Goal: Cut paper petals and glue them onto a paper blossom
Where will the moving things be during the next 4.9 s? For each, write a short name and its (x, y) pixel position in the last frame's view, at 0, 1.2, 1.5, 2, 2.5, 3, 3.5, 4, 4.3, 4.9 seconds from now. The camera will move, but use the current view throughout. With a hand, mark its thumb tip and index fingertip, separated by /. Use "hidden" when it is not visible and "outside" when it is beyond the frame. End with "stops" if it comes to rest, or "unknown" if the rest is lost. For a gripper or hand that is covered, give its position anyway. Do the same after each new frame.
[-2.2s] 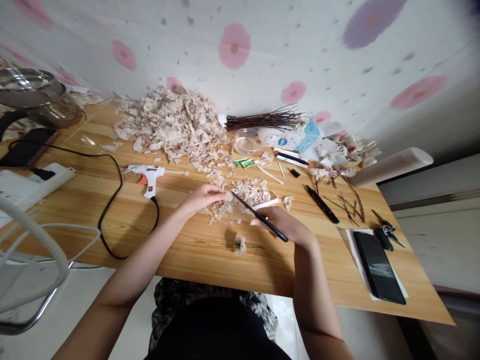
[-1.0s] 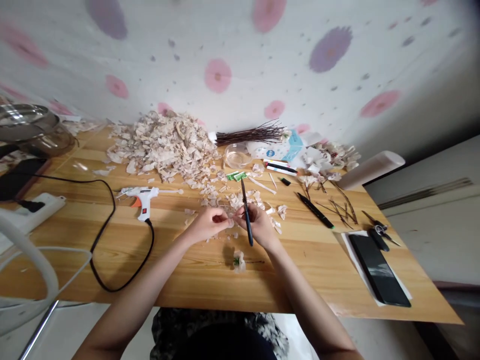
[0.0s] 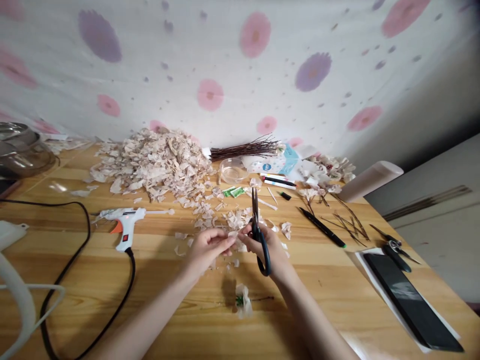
black scissors: (257, 230) (265, 238) (261, 246) (266, 241) (263, 243) (268, 239) (265, 238) (255, 265) stops
small pale paper petal: (234, 235) (245, 250) (242, 261) (246, 250) (246, 258) (247, 251) (245, 245) (237, 237) stops
left hand: (239, 238)/(235, 242) (245, 253)/(241, 252) (245, 256)/(241, 258) (247, 249)/(242, 256) (250, 254)/(246, 258) (251, 257)/(247, 261) (246, 247)/(242, 247) (238, 238)/(235, 239) (239, 240)/(237, 243) (237, 239)/(236, 244)
right hand: (236, 235)/(243, 236) (247, 251)/(254, 250) (245, 258)/(252, 255) (248, 255)/(256, 252) (247, 257)/(255, 254) (251, 251)/(257, 250) (265, 239)/(251, 255) (259, 283)/(248, 277) (261, 286)/(250, 281) (261, 285)/(255, 288)

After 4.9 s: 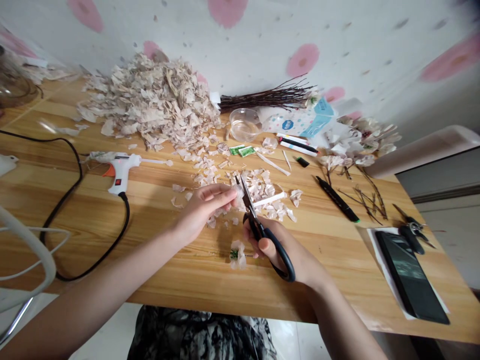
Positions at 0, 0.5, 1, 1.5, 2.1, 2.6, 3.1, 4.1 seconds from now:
black scissors: (257, 224) (256, 224) (258, 225) (271, 207) (266, 207) (273, 202) (272, 202) (257, 226)
small pale paper petal: (238, 191) (236, 190) (236, 190) (244, 203) (246, 213) (247, 208) (249, 211) (240, 197)
left hand: (239, 193)/(236, 200) (237, 192)/(236, 198) (235, 192)/(235, 198) (243, 203)/(239, 207) (250, 213)/(243, 218) (252, 215)/(247, 215) (252, 213)/(246, 214) (245, 203)/(237, 199)
right hand: (262, 244)/(251, 245) (262, 244)/(256, 248) (260, 244)/(259, 249) (255, 212)/(257, 226) (243, 221)/(252, 222) (248, 213)/(251, 215) (247, 212)/(251, 217) (275, 252)/(250, 251)

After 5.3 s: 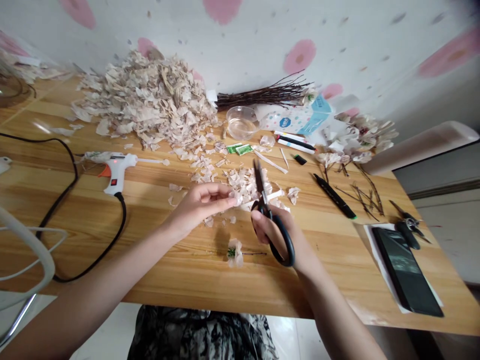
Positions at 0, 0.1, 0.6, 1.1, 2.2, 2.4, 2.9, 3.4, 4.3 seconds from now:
black scissors: (265, 211) (271, 202) (271, 203) (275, 202) (249, 230) (248, 230) (249, 231) (250, 231) (255, 234)
small pale paper petal: (237, 199) (243, 209) (247, 212) (245, 206) (232, 199) (231, 199) (232, 200) (231, 201) (230, 204)
left hand: (240, 203)/(237, 200) (245, 211)/(242, 211) (248, 212)/(243, 215) (247, 213)/(245, 209) (233, 200)/(230, 198) (232, 199)/(229, 200) (233, 200)/(229, 201) (234, 200)/(230, 202) (233, 203)/(229, 206)
right hand: (251, 214)/(258, 231) (249, 208)/(254, 219) (246, 216)/(252, 224) (248, 209)/(249, 214) (260, 247)/(234, 247) (262, 248)/(234, 250) (267, 251)/(236, 254) (267, 251)/(238, 259) (269, 254)/(246, 260)

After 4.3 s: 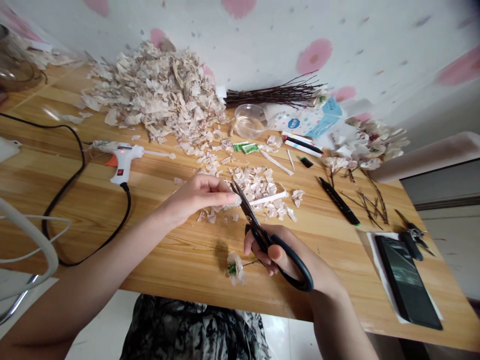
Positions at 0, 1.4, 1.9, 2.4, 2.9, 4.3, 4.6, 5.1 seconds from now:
black scissors: (259, 232) (277, 203) (272, 207) (276, 207) (258, 221) (252, 223) stops
small pale paper petal: (236, 200) (251, 214) (250, 216) (251, 212) (241, 192) stops
left hand: (239, 199)/(235, 202) (254, 212)/(247, 219) (254, 213)/(248, 216) (252, 212)/(248, 215) (244, 193)/(237, 190) (246, 199)/(234, 199) stops
right hand: (275, 252)/(249, 257) (254, 215)/(255, 220) (249, 224)/(260, 227) (278, 223)/(260, 229) (259, 238)/(239, 227) (253, 235)/(236, 237) (253, 239)/(234, 236) (252, 237)/(233, 240)

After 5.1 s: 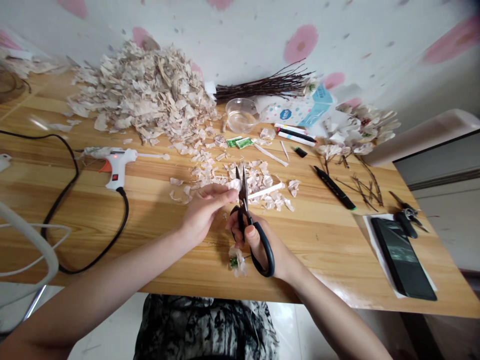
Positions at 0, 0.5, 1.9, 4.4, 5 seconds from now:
black scissors: (246, 216) (246, 216) (250, 217) (302, 201) (302, 201)
small pale paper petal: (234, 186) (233, 183) (234, 182) (228, 271) (144, 247)
right hand: (248, 229)/(232, 234) (247, 230)/(238, 237) (257, 232)/(240, 236) (248, 280)/(234, 277) (157, 255)/(150, 256)

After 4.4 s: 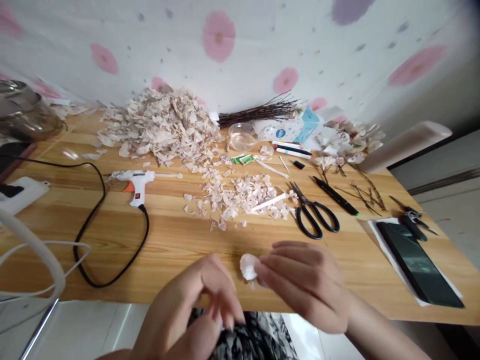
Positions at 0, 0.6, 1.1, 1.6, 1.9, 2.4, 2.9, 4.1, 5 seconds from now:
small pale paper petal: (249, 266) (177, 249) (130, 192) (142, 199) (144, 196) (177, 172) (183, 181) stops
white hot glue gun: (138, 183) (138, 183) (138, 183) (159, 178) (197, 168) (225, 180) (223, 202) (210, 215) (207, 212)
right hand: (267, 274)/(255, 269) (189, 255)/(183, 256) (131, 194)/(132, 199) (141, 215)/(151, 194) (174, 212)/(185, 181) (215, 206)/(212, 207) (205, 235)/(206, 210) (198, 252)/(203, 235) (198, 251)/(203, 232)

